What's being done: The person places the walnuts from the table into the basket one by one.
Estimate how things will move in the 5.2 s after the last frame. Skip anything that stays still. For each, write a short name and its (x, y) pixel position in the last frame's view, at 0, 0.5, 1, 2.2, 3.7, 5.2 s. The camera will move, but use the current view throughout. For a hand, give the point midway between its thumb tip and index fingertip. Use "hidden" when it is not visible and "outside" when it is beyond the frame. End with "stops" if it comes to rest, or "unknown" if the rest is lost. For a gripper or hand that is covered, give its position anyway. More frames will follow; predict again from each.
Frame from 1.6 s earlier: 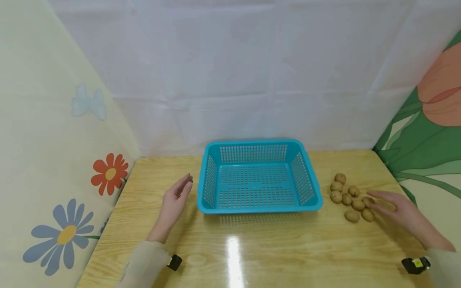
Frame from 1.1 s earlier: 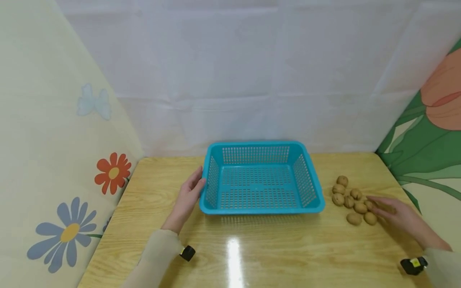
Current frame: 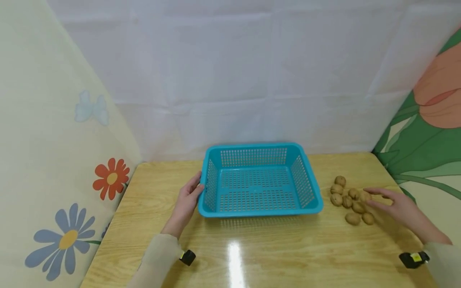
brown walnut: (364, 197) (338, 178) (307, 165) (240, 162) (227, 177) (227, 177)
right hand: (357, 196) (331, 177) (299, 163) (231, 163) (229, 169) (306, 174)

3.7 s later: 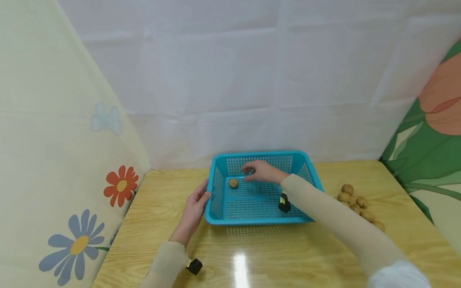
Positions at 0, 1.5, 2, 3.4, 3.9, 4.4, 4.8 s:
brown walnut: (379, 226) (379, 226) (379, 226) (377, 226) (377, 221) (368, 211) (351, 199)
right hand: (234, 176) (312, 181) (341, 197) (368, 225) (371, 220) (363, 209) (345, 198)

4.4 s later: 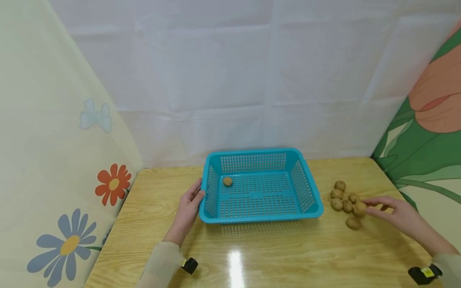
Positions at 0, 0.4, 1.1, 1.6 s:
brown walnut: (361, 207) (345, 196) (302, 177) (269, 167)
right hand: (355, 205) (339, 194) (294, 176) (260, 169)

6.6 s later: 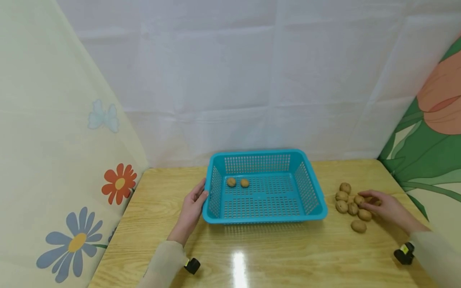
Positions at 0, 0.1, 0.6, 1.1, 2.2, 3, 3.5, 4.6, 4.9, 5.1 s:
brown walnut: (359, 200) (360, 200) (354, 193) (334, 183) (272, 166) (253, 179) (251, 181) stops
right hand: (352, 200) (352, 200) (346, 192) (326, 182) (263, 166) (242, 178) (241, 179) (274, 166) (289, 168) (300, 171)

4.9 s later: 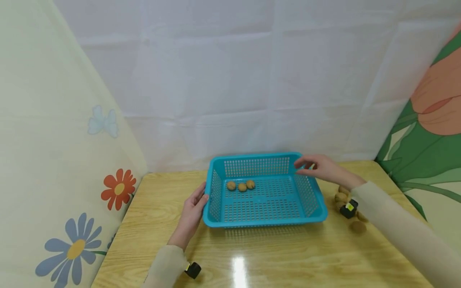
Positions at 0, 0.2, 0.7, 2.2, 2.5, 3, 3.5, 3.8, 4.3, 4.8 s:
brown walnut: (358, 227) (358, 227) (358, 227) (359, 228) (355, 226) (343, 208) (325, 189) (308, 182) (284, 172) (265, 170)
right hand: (288, 170) (299, 173) (323, 185) (348, 230) (348, 227) (336, 210) (317, 190) (300, 184) (276, 174) (256, 171)

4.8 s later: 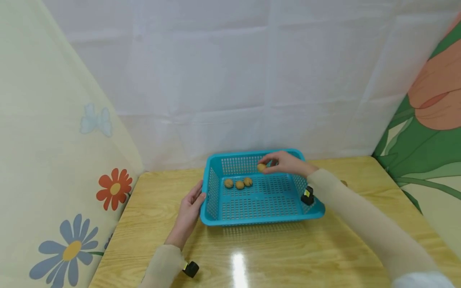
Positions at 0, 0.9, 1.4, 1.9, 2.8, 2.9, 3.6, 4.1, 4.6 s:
brown walnut: (262, 167) (255, 179) stops
right hand: (253, 169) (245, 178) (253, 172) (281, 170) (328, 178) (331, 179) (335, 183) (334, 183) (336, 180)

